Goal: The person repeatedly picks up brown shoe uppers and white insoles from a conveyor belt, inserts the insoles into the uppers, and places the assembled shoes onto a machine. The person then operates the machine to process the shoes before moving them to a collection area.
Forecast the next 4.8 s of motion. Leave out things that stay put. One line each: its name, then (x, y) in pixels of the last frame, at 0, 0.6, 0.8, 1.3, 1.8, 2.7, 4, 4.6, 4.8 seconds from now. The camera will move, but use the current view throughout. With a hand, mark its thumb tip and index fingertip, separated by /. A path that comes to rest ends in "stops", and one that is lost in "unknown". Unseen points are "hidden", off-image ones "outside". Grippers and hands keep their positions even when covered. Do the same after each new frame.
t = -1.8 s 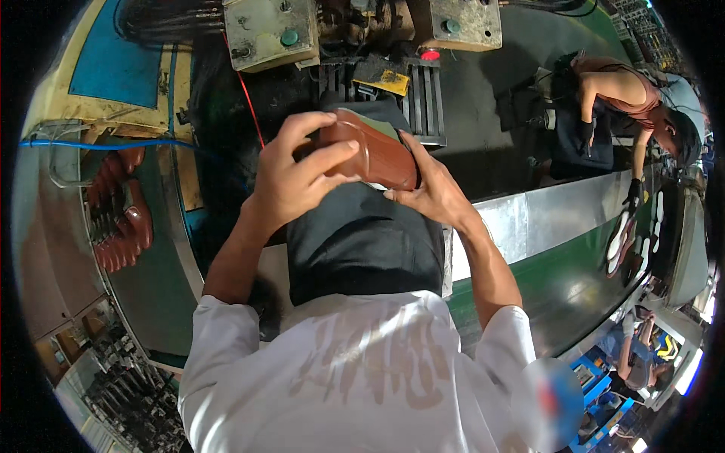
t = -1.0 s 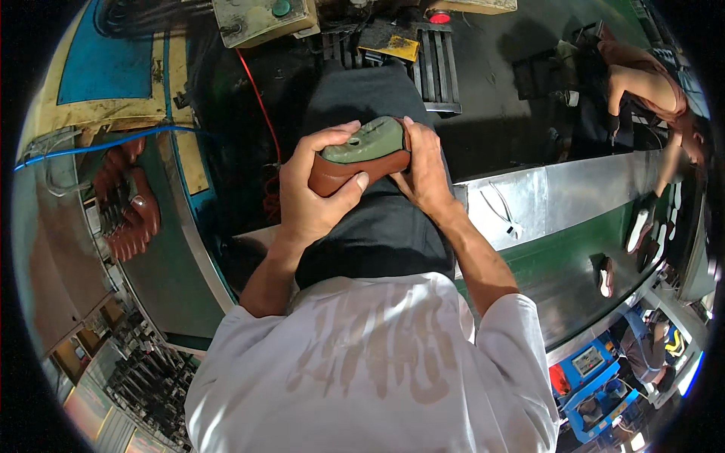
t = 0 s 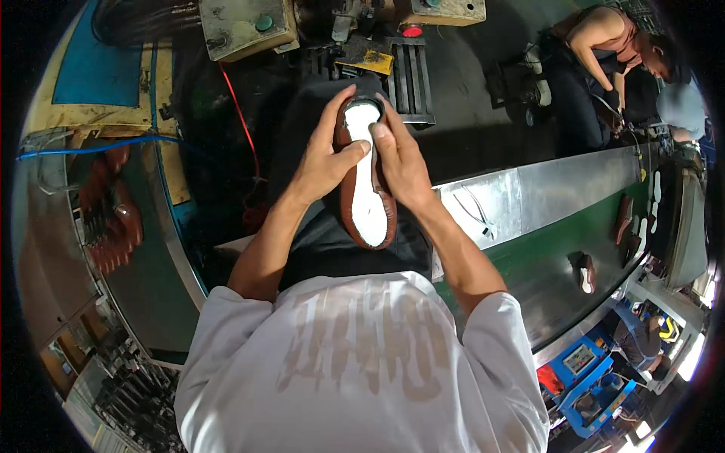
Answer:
brown shoe on last with white insole: (366, 172) (304, 147) (307, 146) (433, 25) outside outside outside stops
brown shoe on last with white insole: hidden outside outside outside outside (272, 29) (271, 128) (126, 186) (128, 187)
left hand: (365, 147)/(355, 93) (282, 102)/(280, 91) (279, 107)/(286, 102) outside outside (286, 64)/(294, 55) (299, 139)/(305, 117) (153, 211)/(138, 185) (159, 218)/(147, 188)
right hand: (377, 128)/(376, 104) (343, 204)/(308, 181) (346, 202)/(311, 176) (426, 93)/(420, 41) outside outside (333, 75)/(330, 77) (380, 102)/(378, 100) (380, 103)/(380, 101)

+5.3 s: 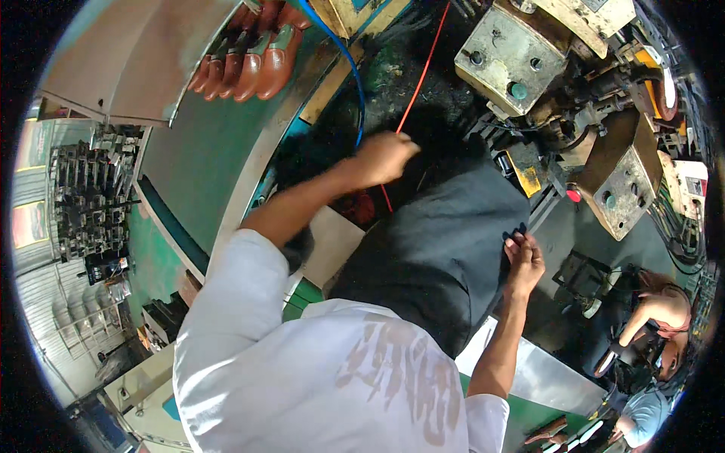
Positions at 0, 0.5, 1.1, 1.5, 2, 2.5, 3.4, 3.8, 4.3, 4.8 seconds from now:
brown shoe on last with white insole: (491, 444) (491, 444) (491, 444) (491, 444) (484, 440) (463, 413) (519, 325) (524, 309) (541, 295) (524, 311)
left hand: (402, 158)/(414, 148) (490, 217)/(505, 213) (492, 194)/(509, 197) (481, 147)/(480, 149) (412, 99)/(413, 104) (457, 150)/(461, 148) (534, 260)/(545, 260) (521, 245)/(538, 240) (489, 298)/(542, 242) (493, 302)/(522, 281)
right hand: (529, 242)/(526, 235) (442, 408)/(441, 408) (407, 396)/(403, 402) (476, 427)/(472, 431) (475, 423)/(471, 422) (435, 402)/(450, 410) (474, 307)/(510, 290) (474, 299)/(512, 272) (491, 275)/(544, 263) (478, 273)/(529, 276)

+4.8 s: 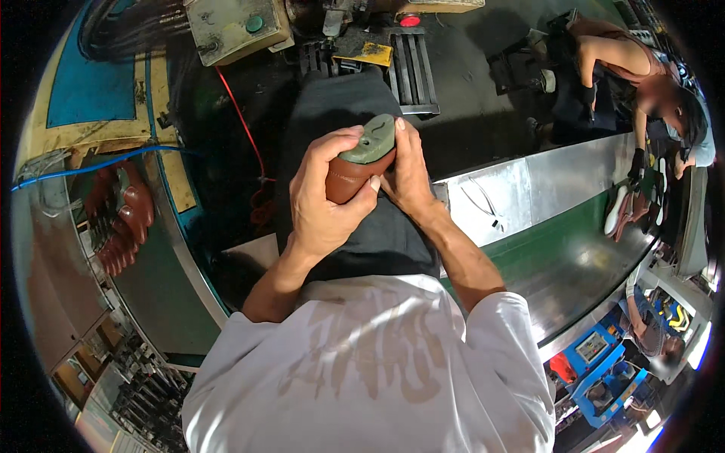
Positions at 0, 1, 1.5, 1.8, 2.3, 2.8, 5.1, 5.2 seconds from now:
brown shoe on last with white insole: outside outside outside outside outside outside (295, 97) (291, 104)
brown shoe on last with white insole: (360, 161) (386, 169) (358, 161) (312, 138) (306, 139) (439, 33) hidden hidden
left hand: (370, 179)/(354, 136) (386, 148)/(367, 83) (358, 132)/(333, 89) (290, 105)/(283, 95) (309, 128)/(272, 118) outside (301, 100)/(299, 80) (294, 106)/(297, 86)
right hand: (373, 165)/(396, 119) (411, 153)/(411, 117) (371, 181)/(381, 130) (348, 199)/(311, 170) (348, 199)/(312, 170) (435, 113)/(432, 56) outside (296, 13)/(301, 14)

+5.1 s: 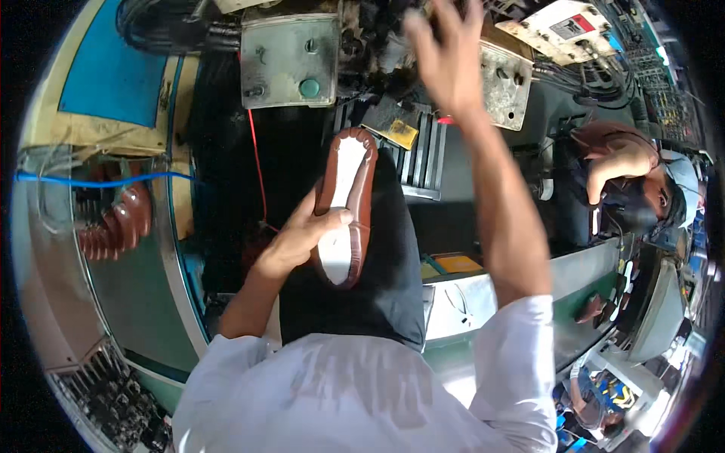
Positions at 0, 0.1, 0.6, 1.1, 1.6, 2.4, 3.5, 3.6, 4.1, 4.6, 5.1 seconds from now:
brown shoe on last with white insole: (344, 207) (342, 217) (225, 253) (146, 280) (143, 291) hidden hidden hidden hidden (134, 285) (134, 285)
brown shoe on last with white insole: (543, 349) (543, 349) (543, 349) (543, 349) (543, 349) (543, 349) (507, 359) (498, 361) (487, 353) (387, 320) (389, 306)
left hand: (350, 215)/(346, 179) (346, 225)/(345, 187) (218, 260)/(209, 236) (163, 298)/(151, 276) (156, 298)/(146, 279) (440, 304)/(449, 298) (419, 247)/(426, 242) (424, 257)/(431, 252) (473, 285)/(492, 262) (381, 254)/(392, 233) (377, 307)/(384, 226)
right hand: (407, 29)/(430, 0) (377, 130)/(372, 115) (334, 197)/(336, 185) (408, 193)/(408, 186) (480, 227)/(480, 217) (441, 369)/(444, 374) (506, 345)/(513, 351) (487, 352)/(493, 357) (481, 347)/(456, 322) (379, 310)/(396, 275) (392, 284)/(436, 242)

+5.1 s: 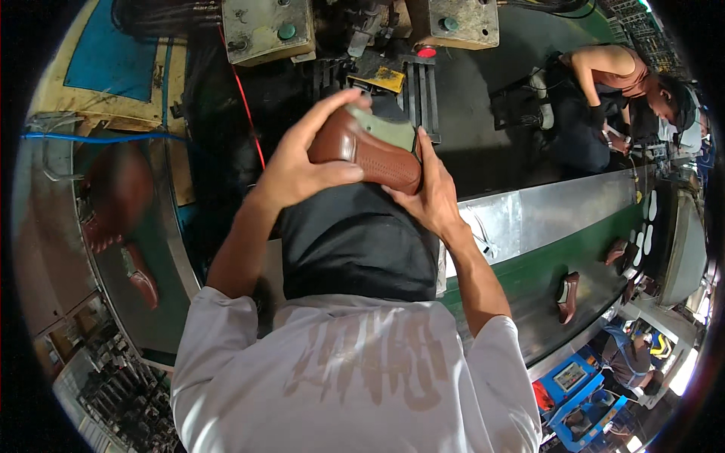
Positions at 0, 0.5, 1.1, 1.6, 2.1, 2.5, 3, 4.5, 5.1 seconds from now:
brown shoe on last with white insole: outside outside outside outside outside outside (286, 80) (304, 118) (309, 120)
brown shoe on last with white insole: (366, 147) (375, 162) (404, 186) (341, 139) (369, 106) outside outside outside outside
left hand: (361, 173)/(354, 91) (368, 180)/(364, 134) (400, 172)/(385, 108) (328, 122)/(321, 100) (308, 48)/(288, 41) outside (296, 100)/(285, 76) (314, 131)/(290, 110) (318, 131)/(296, 107)
right hand: (389, 190)/(424, 128) (384, 189)/(414, 135) (428, 142)/(416, 122) (359, 215)/(339, 176) (380, 192)/(376, 151) (450, 75)/(450, 24) outside (374, 44)/(388, 22) outside

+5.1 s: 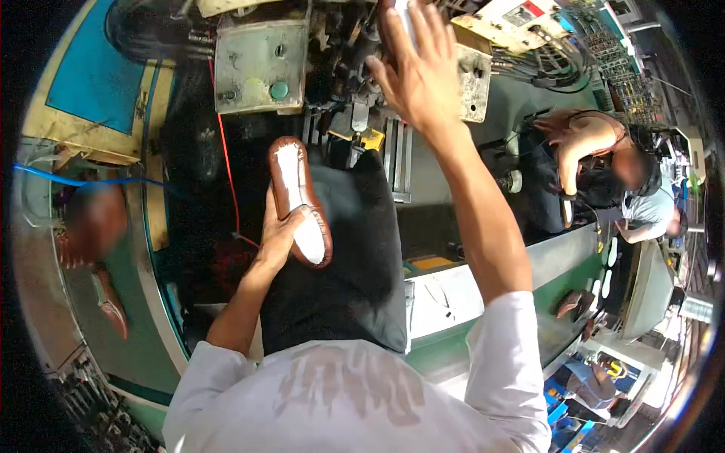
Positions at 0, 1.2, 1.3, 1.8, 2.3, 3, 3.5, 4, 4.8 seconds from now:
brown shoe on last with white insole: (299, 202) (300, 199) (303, 199) (241, 219) (122, 302) (111, 305) hidden hidden hidden
brown shoe on last with white insole: (402, 28) outside outside outside outside outside outside outside hidden
left hand: (305, 210)/(284, 177) (308, 212)/(285, 178) (309, 212)/(287, 178) (245, 219)/(233, 197) (146, 312)/(124, 296) (124, 310)/(114, 289) (111, 278)/(104, 267) (333, 231)/(337, 222) (361, 222)/(367, 216)
right hand: (382, 57)/(391, 9) outside outside (403, 87)/(396, 55) (435, 208)/(432, 205) (454, 196)/(450, 190) (476, 264)/(476, 256) (455, 357)/(463, 360) (488, 352)/(502, 357)

